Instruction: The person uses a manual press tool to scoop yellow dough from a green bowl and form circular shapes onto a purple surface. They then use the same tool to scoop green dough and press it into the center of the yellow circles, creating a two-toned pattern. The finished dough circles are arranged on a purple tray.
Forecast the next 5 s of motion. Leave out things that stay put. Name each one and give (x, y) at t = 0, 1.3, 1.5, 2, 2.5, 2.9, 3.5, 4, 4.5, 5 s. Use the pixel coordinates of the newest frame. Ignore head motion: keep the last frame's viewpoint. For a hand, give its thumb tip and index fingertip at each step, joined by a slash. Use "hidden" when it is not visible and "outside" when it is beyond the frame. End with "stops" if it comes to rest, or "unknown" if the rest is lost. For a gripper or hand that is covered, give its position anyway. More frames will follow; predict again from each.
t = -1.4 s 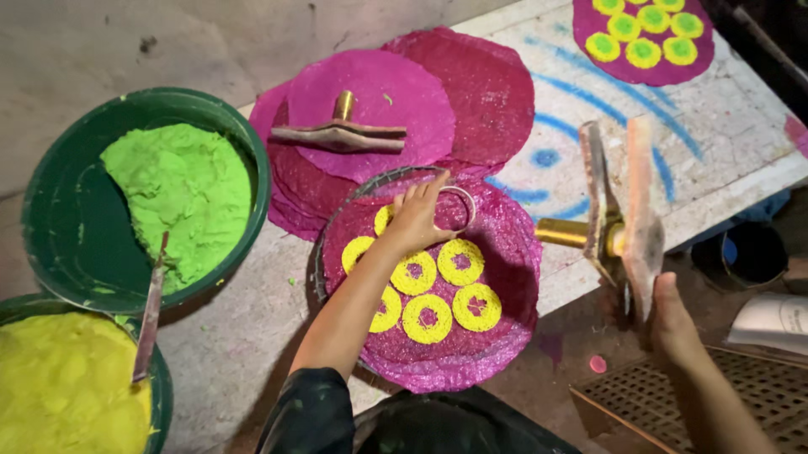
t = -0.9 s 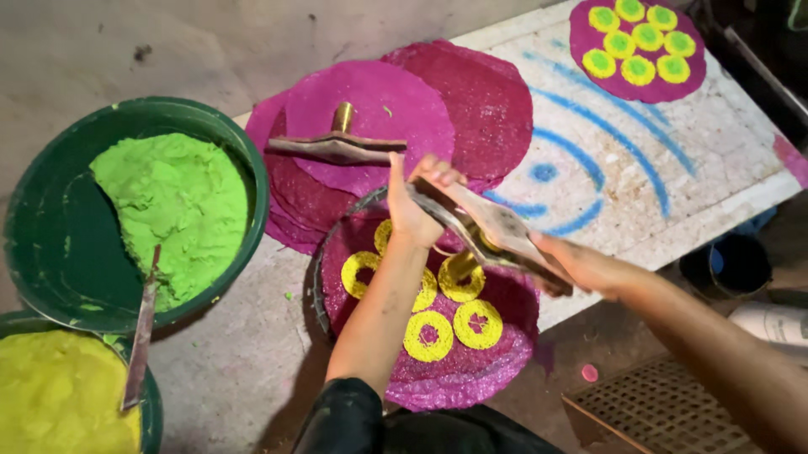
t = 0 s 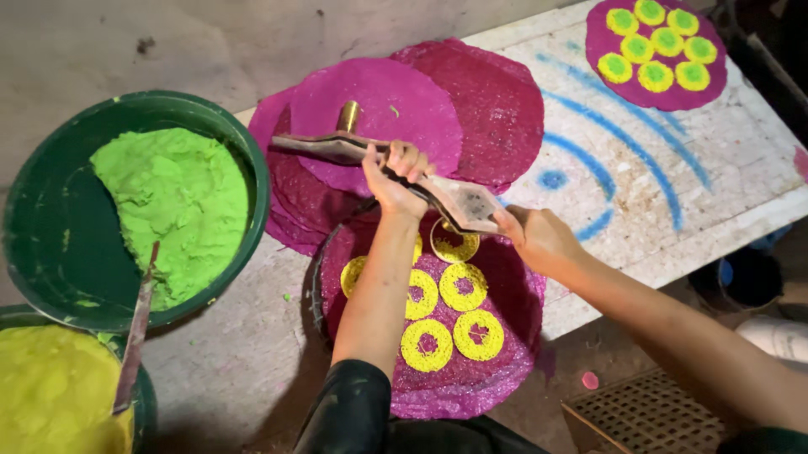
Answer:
wooden dough press with brass nozzle: (462, 206) (565, 223) (543, 218) (550, 207) stops
wooden dough press with brass nozzle: (341, 145) (341, 145) (341, 145) (344, 165) (350, 191) (357, 249) (355, 245) (383, 222) (299, 434) outside
thin ring mold: (454, 241) (302, 277) (265, 365) (271, 384) stops
left hand: (370, 144)/(392, 163) (333, 293)/(259, 255) (296, 374)/(223, 352) (295, 395)/(233, 370) (282, 268)/(274, 232) (284, 193)/(300, 214) (285, 184)/(300, 203) (344, 268)/(332, 242) (297, 348)/(282, 308) outside
right hand: (497, 213)/(501, 227) (569, 272)/(596, 267) (557, 264)/(575, 258) (385, 186)/(386, 148) (400, 184)/(407, 216) (401, 244)/(416, 254) (395, 247)/(410, 241) (424, 230)/(422, 242) (387, 448)/(386, 383) outside

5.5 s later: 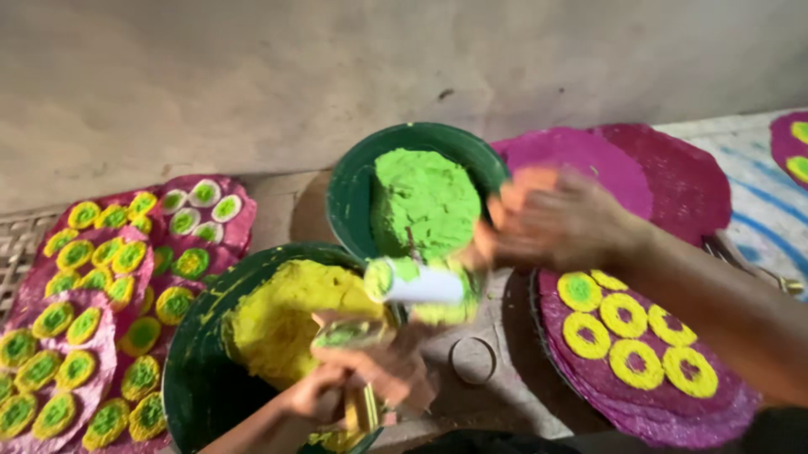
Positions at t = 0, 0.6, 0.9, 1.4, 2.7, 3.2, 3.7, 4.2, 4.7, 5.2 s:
wooden dough press with brass nozzle: (379, 322) (322, 198) (312, 200) (312, 202) (334, 220) (343, 225) (364, 288) (353, 280) (328, 228) (300, 209)
long flat spatula with green dough: (413, 247) (433, 223) hidden hidden (388, 243) (405, 260) (473, 273) (468, 265) (393, 278) (416, 260)
left hand: (373, 376)/(393, 364) (344, 201)/(330, 193) (335, 205)/(322, 195) (334, 204)/(321, 195) (353, 235)/(325, 196) (357, 235)/(344, 200) (400, 316)/(393, 284) (383, 288)/(380, 265) (332, 242)/(312, 204) (325, 217)/(300, 188)
right hand: (488, 236)/(482, 228) (460, 220)/(467, 224) (395, 177)/(398, 179) (387, 255)/(388, 255) (395, 261)/(382, 234) (415, 275)/(405, 251) (416, 306)/(411, 297) (405, 293)/(402, 287) (405, 299)/(390, 272) (428, 283)/(419, 263)

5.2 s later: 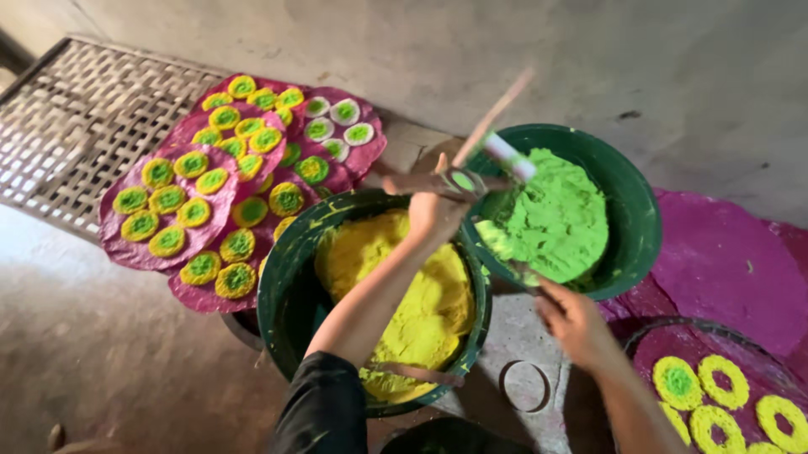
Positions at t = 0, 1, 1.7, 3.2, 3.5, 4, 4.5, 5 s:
wooden dough press with brass nozzle: (460, 180) outside outside outside (806, 410) outside outside outside
long flat spatula with green dough: (524, 274) (605, 208) stops
left hand: (472, 197)/(459, 157) (571, 453)/(577, 440) outside (709, 315)/(726, 324) (695, 311)/(714, 321) (777, 300)/(803, 309) (747, 301)/(765, 314) outside
right hand: (540, 307)/(536, 281) outside outside outside outside outside outside outside

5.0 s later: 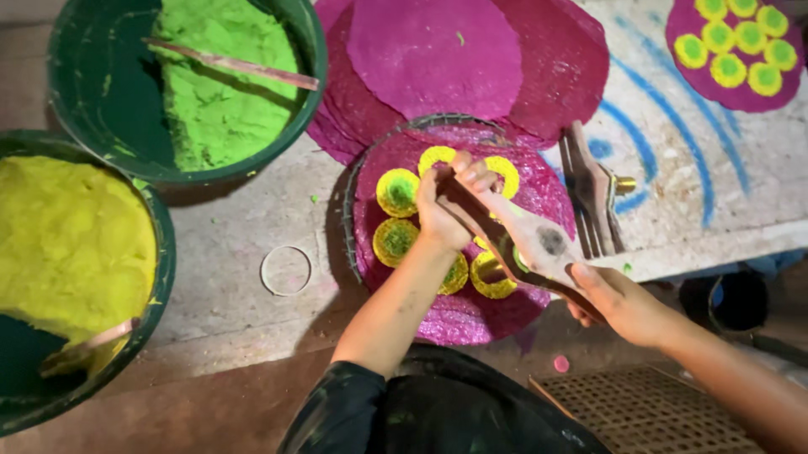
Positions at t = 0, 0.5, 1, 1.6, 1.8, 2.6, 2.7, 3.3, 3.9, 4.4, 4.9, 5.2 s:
wooden dough press with brass nozzle: (535, 246) (544, 252) (547, 201) (546, 183) (564, 158) (521, 136) (510, 132) (483, 131) (417, 30) (409, 59) stops
left hand: (435, 165)/(457, 173) (458, 175)/(473, 186) (459, 122)/(478, 138) (467, 92)/(485, 111) (484, 69)/(500, 84) (445, 48)/(458, 62) (432, 51)/(445, 63) (406, 55)/(416, 69) (306, 225)/(318, 220) (355, 229)/(348, 205) (373, 221)/(364, 207) (383, 210)/(378, 209)
right hand: (578, 267)/(573, 306) (576, 275)/(575, 306) (585, 220)/(580, 253) (582, 200)/(572, 229) (603, 176)/(597, 207) (554, 151)/(548, 180) (547, 148)/(542, 165) (506, 148)/(509, 140) (434, 58)/(454, 57) (510, 143)/(524, 122) (543, 213)/(557, 204) (553, 210)/(555, 204)

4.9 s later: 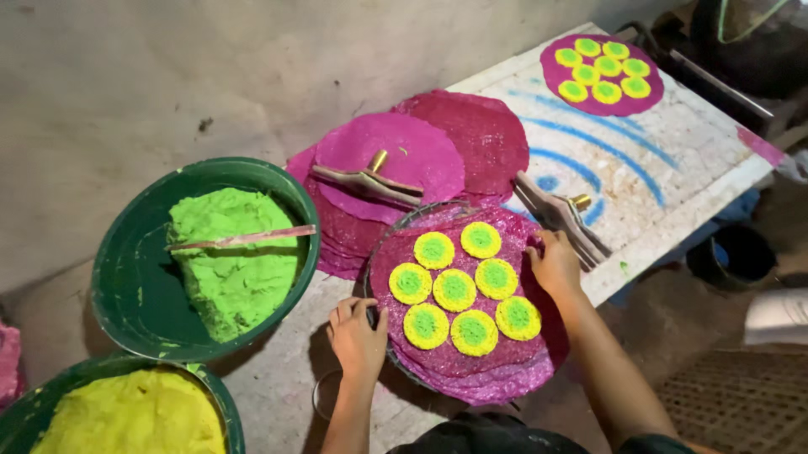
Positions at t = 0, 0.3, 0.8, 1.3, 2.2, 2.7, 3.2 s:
round magenta mesh mat with dough circles: (460, 293) (467, 287) (476, 274) (492, 269) (691, 135) (715, 75) (713, 67)
left hand: (386, 312)/(374, 304) (391, 300)/(386, 300) (393, 312)/(371, 304) (409, 300)/(401, 302) (579, 149)/(572, 151) (621, 94)/(610, 95) (532, 212)/(518, 208)
right hand: (527, 249)/(535, 237) (535, 243)/(534, 238) (547, 228)/(551, 221) (550, 232)/(541, 222) (716, 105)/(711, 101) (761, 75)/(765, 62) (655, 137)/(648, 133)

